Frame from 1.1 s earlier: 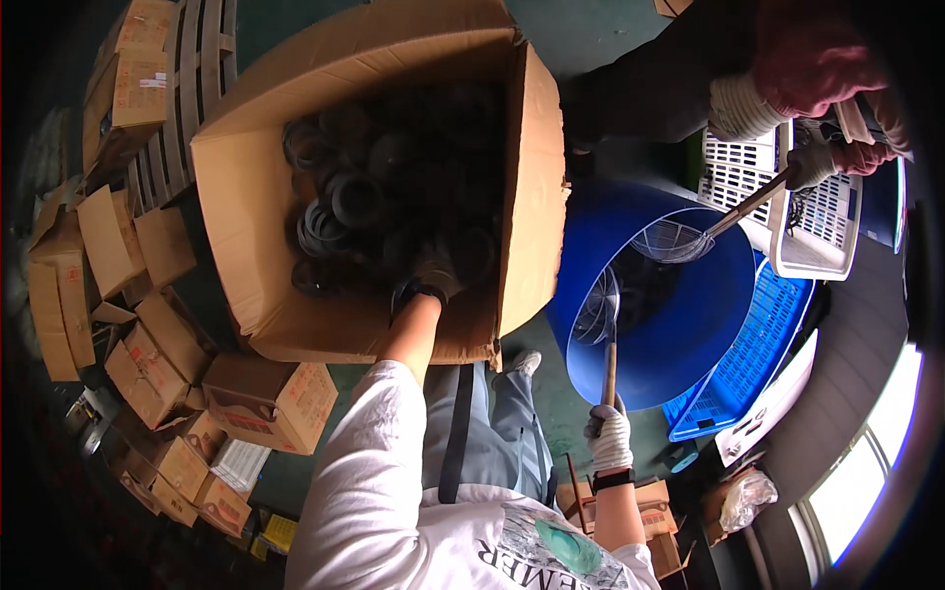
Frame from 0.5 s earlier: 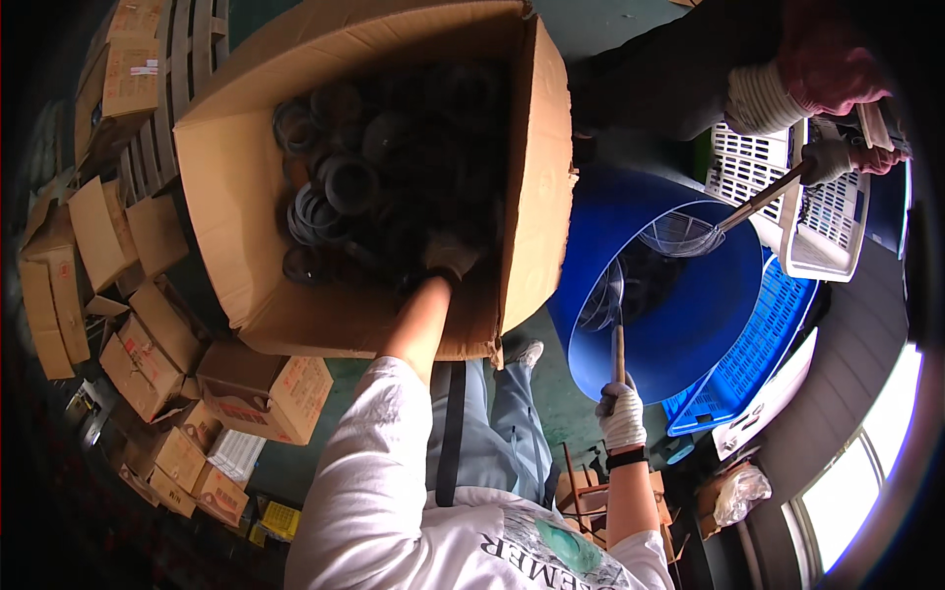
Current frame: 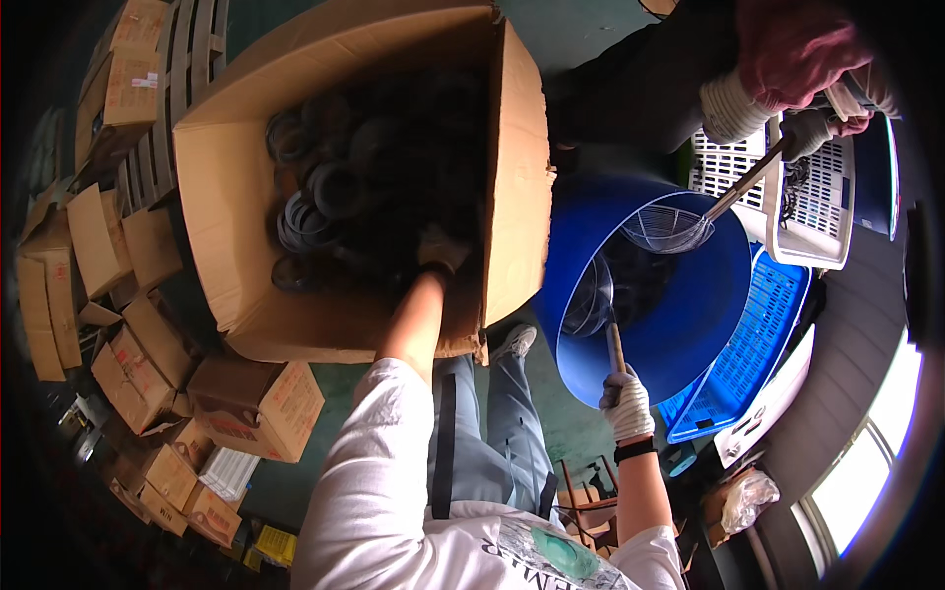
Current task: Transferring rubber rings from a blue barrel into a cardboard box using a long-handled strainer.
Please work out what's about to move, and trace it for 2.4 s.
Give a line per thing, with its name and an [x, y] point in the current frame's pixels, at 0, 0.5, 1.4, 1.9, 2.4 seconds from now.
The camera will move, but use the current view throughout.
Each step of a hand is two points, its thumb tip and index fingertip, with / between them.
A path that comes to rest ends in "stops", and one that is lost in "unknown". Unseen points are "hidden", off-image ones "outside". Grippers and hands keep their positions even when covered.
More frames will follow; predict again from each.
long-handled wire strainer: [602, 310] [604, 319] [674, 377] [654, 377] [657, 387]
bunch of grey rubber rings: hidden [424, 252] [610, 312] [636, 324] [670, 309]
left hand: [461, 241]/[433, 225] [434, 245]/[389, 219] [628, 319]/[623, 266] [633, 340]/[651, 307] [670, 315]/[682, 301]
right hand: [609, 377]/[617, 361] [618, 381]/[624, 372] [618, 467]/[630, 442] [608, 461]/[618, 436] [608, 463]/[619, 438]

